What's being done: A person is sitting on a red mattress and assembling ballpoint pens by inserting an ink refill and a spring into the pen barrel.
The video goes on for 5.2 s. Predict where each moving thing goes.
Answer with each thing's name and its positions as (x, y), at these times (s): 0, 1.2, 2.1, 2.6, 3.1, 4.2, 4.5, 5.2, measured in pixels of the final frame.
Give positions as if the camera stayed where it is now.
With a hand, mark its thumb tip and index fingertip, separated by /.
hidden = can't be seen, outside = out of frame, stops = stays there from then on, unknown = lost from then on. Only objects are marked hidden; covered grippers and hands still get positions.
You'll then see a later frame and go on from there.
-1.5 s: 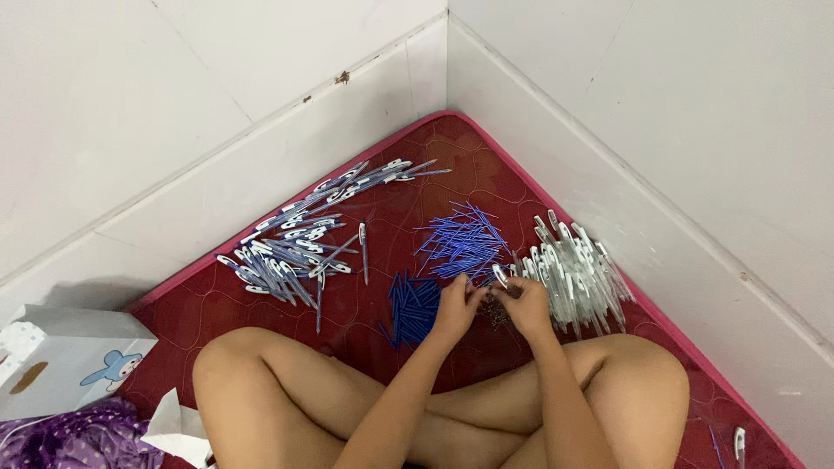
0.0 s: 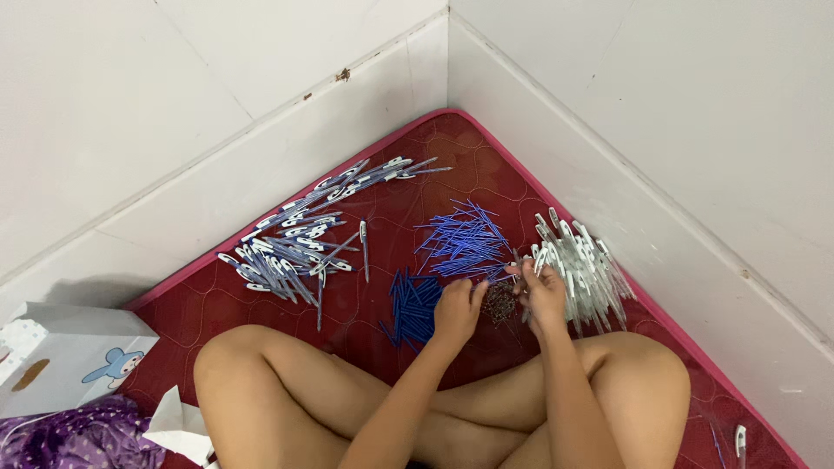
clear pen barrel with white clip: (525, 276) (529, 269) (484, 297) (479, 302) (475, 306) (491, 303) stops
thin blue ink refill: (495, 279) (486, 276) (457, 287) (458, 297) hidden hidden hidden hidden
dark blue pen inner tube: hidden hidden hidden hidden hidden (425, 290) (444, 294) (451, 296)
left hand: (487, 282)/(473, 302) (473, 277)/(465, 300) (444, 290)/(447, 289) (446, 295)/(446, 304) (452, 303)/(455, 306) (431, 295)/(426, 293) (439, 296)/(437, 292) (441, 296)/(442, 292)
right hand: (524, 260)/(521, 264) (514, 262)/(511, 261) (468, 298)/(463, 289) (464, 303)/(459, 293) (462, 310)/(456, 297) (480, 302)/(473, 296) stops

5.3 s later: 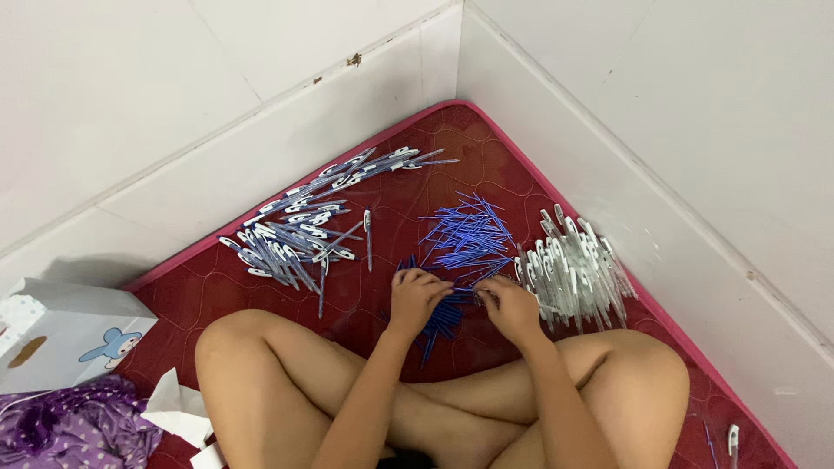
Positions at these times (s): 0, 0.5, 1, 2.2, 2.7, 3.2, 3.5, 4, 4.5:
clear pen barrel with white clip: (494, 296) (494, 295) (496, 292) (482, 302) (476, 300) (309, 245) (349, 235) (368, 240) (368, 240)
clear pen barrel with white clip: hidden hidden hidden hidden hidden hidden (540, 271) (520, 274) (506, 285)
left hand: (451, 290)/(453, 286) (449, 289)/(451, 269) (448, 283)/(451, 281) (460, 304)/(464, 307) (460, 305)/(457, 302) (315, 247)/(305, 256) (389, 252)/(370, 244) (481, 287)/(479, 284) (482, 278)/(480, 276)
right hand: (480, 293)/(474, 290) (482, 296)/(475, 293) (486, 292)/(477, 286) (472, 308)/(468, 286) (470, 309)/(467, 283) (536, 289)/(541, 283) (539, 292)/(547, 293) (514, 283)/(525, 273) (494, 284)/(496, 280)

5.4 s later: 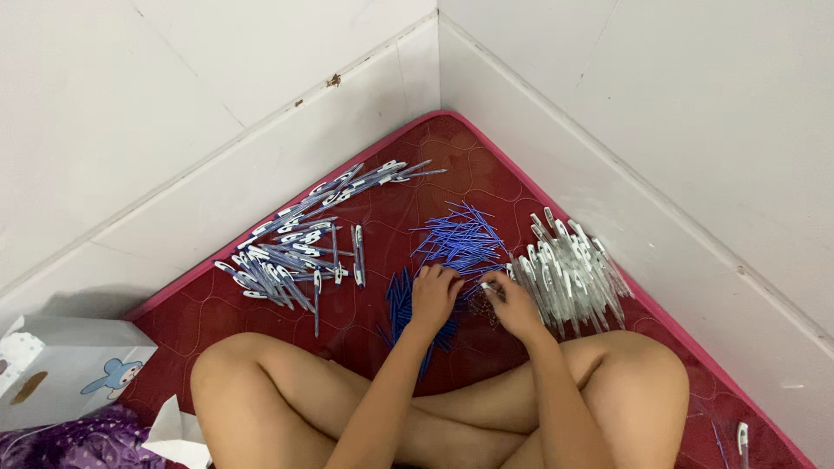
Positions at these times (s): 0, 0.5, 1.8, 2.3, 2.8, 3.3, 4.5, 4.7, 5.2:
clear pen barrel with white clip: (494, 293) (508, 286) (480, 308) (499, 298) (493, 303) (491, 303) (472, 300) (466, 302) (464, 307)
thin blue ink refill: (472, 278) (473, 274) (452, 302) hidden hidden hidden hidden hidden hidden
left hand: (463, 280)/(459, 278) (449, 282)/(443, 282) (443, 299)/(440, 296) (448, 300)/(444, 298) (445, 297)/(442, 295) (444, 297)/(444, 295) (448, 298)/(454, 297) (446, 302)/(449, 305) (452, 314)/(446, 315)
right hand: (486, 293)/(479, 280) (503, 288)/(497, 278) (470, 309)/(462, 301) (498, 296)/(491, 288) (490, 303)/(483, 297) (484, 303)/(479, 297) (468, 303)/(461, 295) (468, 307)/(460, 288) (468, 315)/(458, 288)

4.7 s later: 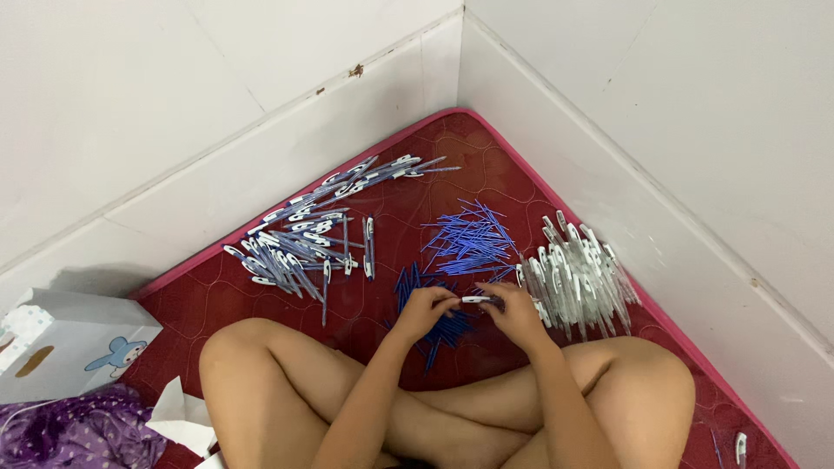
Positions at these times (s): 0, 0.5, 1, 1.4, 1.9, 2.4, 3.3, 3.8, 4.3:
clear pen barrel with white clip: (482, 300) (480, 305) (483, 304) (476, 279) (358, 240) stops
clear pen barrel with white clip: hidden hidden hidden hidden (542, 273) (518, 280) stops
left hand: (459, 299)/(460, 302) (465, 312)/(458, 312) (465, 305)/(459, 312) (444, 282)/(449, 285) (359, 258)/(384, 260) (457, 269)/(458, 267) (509, 322)/(508, 317) (496, 284)/(497, 280) (476, 291)/(471, 288)
right hand: (481, 305)/(473, 286) (480, 313)/(471, 286) (481, 311)/(473, 284) (487, 289)/(501, 263) (536, 293)/(543, 282) (510, 286)/(522, 278) (511, 283)/(519, 279) (517, 277)/(524, 278) (516, 278)/(517, 284)

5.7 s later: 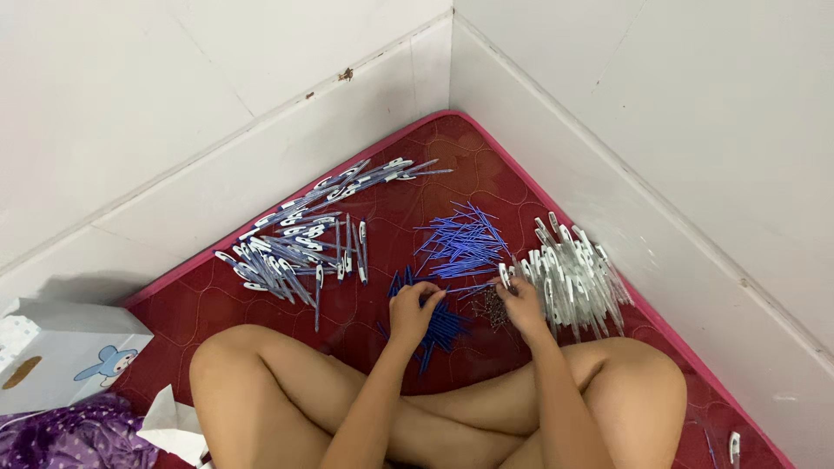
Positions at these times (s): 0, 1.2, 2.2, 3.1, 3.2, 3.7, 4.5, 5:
clear pen barrel with white clip: (507, 280) (510, 280) (493, 290) (479, 300) (476, 301) (477, 304) (486, 296) (489, 295)
thin blue ink refill: (469, 288) (467, 289) (458, 290) (441, 286) (439, 288) (450, 296) hidden hidden
dark blue pen inner tube: hidden hidden hidden hidden hidden hidden (407, 282) (424, 280)
left hand: (444, 291)/(439, 293) (442, 291)/(437, 293) (434, 280)/(435, 280) (450, 289)/(443, 284) (455, 292)/(447, 286) (432, 275)/(458, 290) (410, 278)/(406, 279) (433, 285)/(430, 283)
right hand: (497, 282)/(494, 285) (503, 288)/(493, 283) (471, 299)/(472, 287) (464, 300)/(458, 290) (460, 303)/(455, 292) (464, 306)/(451, 285) (476, 298)/(467, 284) (480, 295)/(470, 284)

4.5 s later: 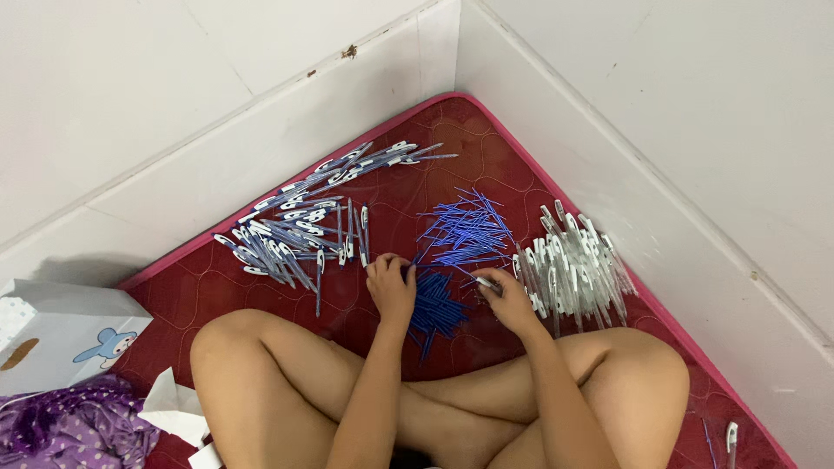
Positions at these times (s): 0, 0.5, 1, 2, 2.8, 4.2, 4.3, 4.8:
dark blue pen inner tube: (409, 270) (426, 268) (435, 269) (448, 271) (445, 269) (455, 274) (456, 274) (456, 288)
left hand: (413, 265)/(408, 267) (435, 273)/(432, 271) (434, 272)/(431, 271) (436, 263)/(437, 260) (436, 262)/(436, 260) (441, 265)/(451, 255) (444, 267)/(451, 258) (459, 290)/(460, 286)

